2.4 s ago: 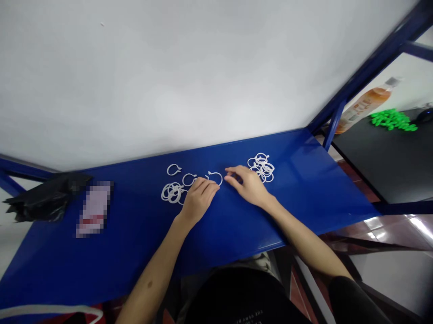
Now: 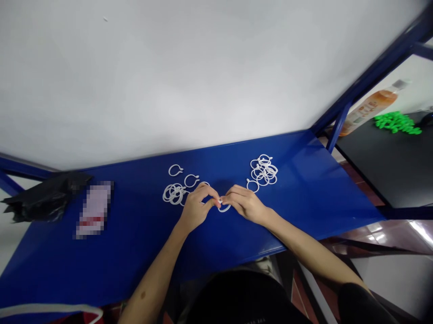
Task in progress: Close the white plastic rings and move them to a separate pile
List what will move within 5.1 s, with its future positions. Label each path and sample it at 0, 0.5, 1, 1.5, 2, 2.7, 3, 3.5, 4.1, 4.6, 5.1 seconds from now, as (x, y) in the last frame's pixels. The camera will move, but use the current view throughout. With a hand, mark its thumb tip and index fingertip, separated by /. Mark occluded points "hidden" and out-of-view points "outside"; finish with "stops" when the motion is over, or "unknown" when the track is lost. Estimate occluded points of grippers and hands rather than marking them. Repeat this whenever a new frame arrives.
white plastic ring: (224, 203) (266, 168) hidden hidden hidden hidden hidden hidden hidden hidden hidden
white plastic ring: (191, 181) (203, 184) (215, 187) (218, 191) (219, 202) (264, 167) hidden hidden hidden hidden hidden
white plastic ring: (204, 188) (204, 188) (204, 188) (204, 188) (204, 188) (204, 188) (213, 190) (224, 196) (227, 193) (255, 173) hidden
white plastic ring: (175, 170) (175, 170) (175, 170) (175, 170) (175, 170) (175, 170) (175, 170) (175, 170) (175, 170) (195, 181) (217, 193)
left hand: (221, 196)/(219, 203) (205, 182)/(205, 176) (213, 186)/(212, 182) (214, 186)/(210, 187) (218, 191)/(214, 193) (202, 188)/(202, 185) (208, 186)/(208, 187) (218, 193)/(219, 184) (208, 185)/(207, 178) (190, 180)/(191, 173) (218, 192)/(219, 188)
right hand: (226, 203)/(219, 205) (266, 166)/(264, 161) (227, 186)/(223, 176) (223, 197)/(220, 193) (225, 202)/(223, 204) (264, 161)/(263, 162) (246, 174)/(244, 170) (226, 192)/(224, 190) (230, 191)/(224, 189) (252, 171)/(249, 167) (224, 199)/(220, 183)

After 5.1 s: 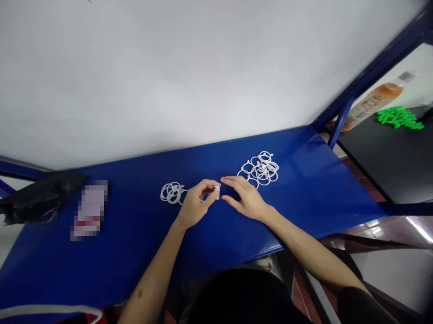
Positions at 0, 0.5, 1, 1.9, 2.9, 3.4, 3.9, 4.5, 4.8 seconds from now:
white plastic ring: (217, 192) (224, 191) (224, 202) (235, 179) (240, 177) stops
white plastic ring: hidden hidden hidden hidden (207, 200) (218, 205) (219, 208) (220, 204) (265, 167)
left hand: (218, 191)/(219, 186) (222, 192)/(216, 193) (225, 198)/(218, 199) (197, 184)/(199, 180) (191, 211)/(192, 204) (214, 194)/(214, 196) (214, 199)/(213, 205) (213, 198)/(212, 200) (193, 212)/(191, 203)
right hand: (224, 197)/(220, 181) (228, 195)/(222, 191) (228, 200)/(218, 199) (240, 178)/(232, 168) (214, 203)/(213, 203) (220, 201)/(218, 201) (220, 203)/(217, 205) (220, 200)/(216, 200) (259, 161)/(256, 159)

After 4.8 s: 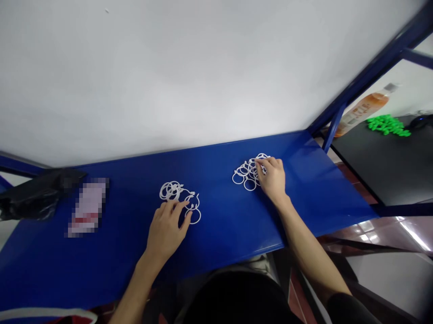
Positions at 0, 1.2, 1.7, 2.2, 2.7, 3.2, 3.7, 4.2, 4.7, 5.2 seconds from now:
white plastic ring: (194, 216) (213, 196) (229, 179) (257, 160) hidden hidden hidden hidden hidden hidden
white plastic ring: (192, 202) (192, 202) (192, 202) (192, 202) (204, 190) (211, 206) (212, 204) (248, 164) hidden hidden
white plastic ring: hidden hidden hidden hidden (200, 184) (200, 184) (200, 184) (201, 187) (201, 190) (214, 185)
bunch of white plastic rings: (170, 191) (170, 191) (170, 191) (164, 189) (186, 185) (186, 185) (186, 185) (190, 188) (195, 190) (205, 190)
left hand: (191, 210)/(189, 201) (210, 189)/(207, 193) (206, 189)/(205, 191) (191, 194)/(196, 192) (203, 192)/(203, 187) (207, 194)/(209, 198) (203, 192)/(211, 199) (209, 188)/(211, 181) (206, 188)/(204, 184) (213, 195)/(210, 183)
right hand: (257, 162)/(254, 160) (217, 195)/(214, 193) (233, 174)/(227, 172) (254, 156)/(255, 152) (210, 197)/(208, 191) (212, 201)/(210, 203) (214, 202)/(210, 205) (244, 160)/(244, 160) (237, 170)/(234, 165) (220, 188)/(215, 183)

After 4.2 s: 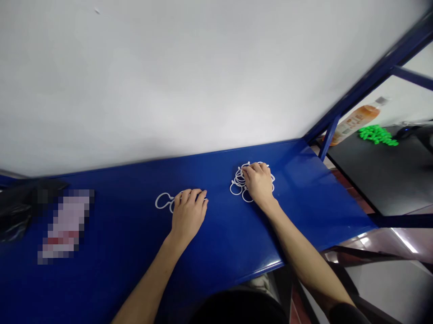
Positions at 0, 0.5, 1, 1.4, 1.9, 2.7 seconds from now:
white plastic ring: (197, 200) (198, 204) (212, 198) (218, 202) (212, 218) (244, 177)
bunch of white plastic rings: (186, 202) (191, 206) (202, 204) (190, 195) stops
left hand: (206, 200)/(208, 192) (203, 201)/(201, 197) (210, 208)/(207, 195) (198, 202)/(202, 192) (205, 205)/(207, 210) (191, 197)/(189, 186)
right hand: (242, 169)/(242, 169) (235, 181)/(232, 176) (218, 201)/(212, 196) (219, 199)/(214, 199) (212, 211)/(210, 213) (239, 173)/(237, 167)

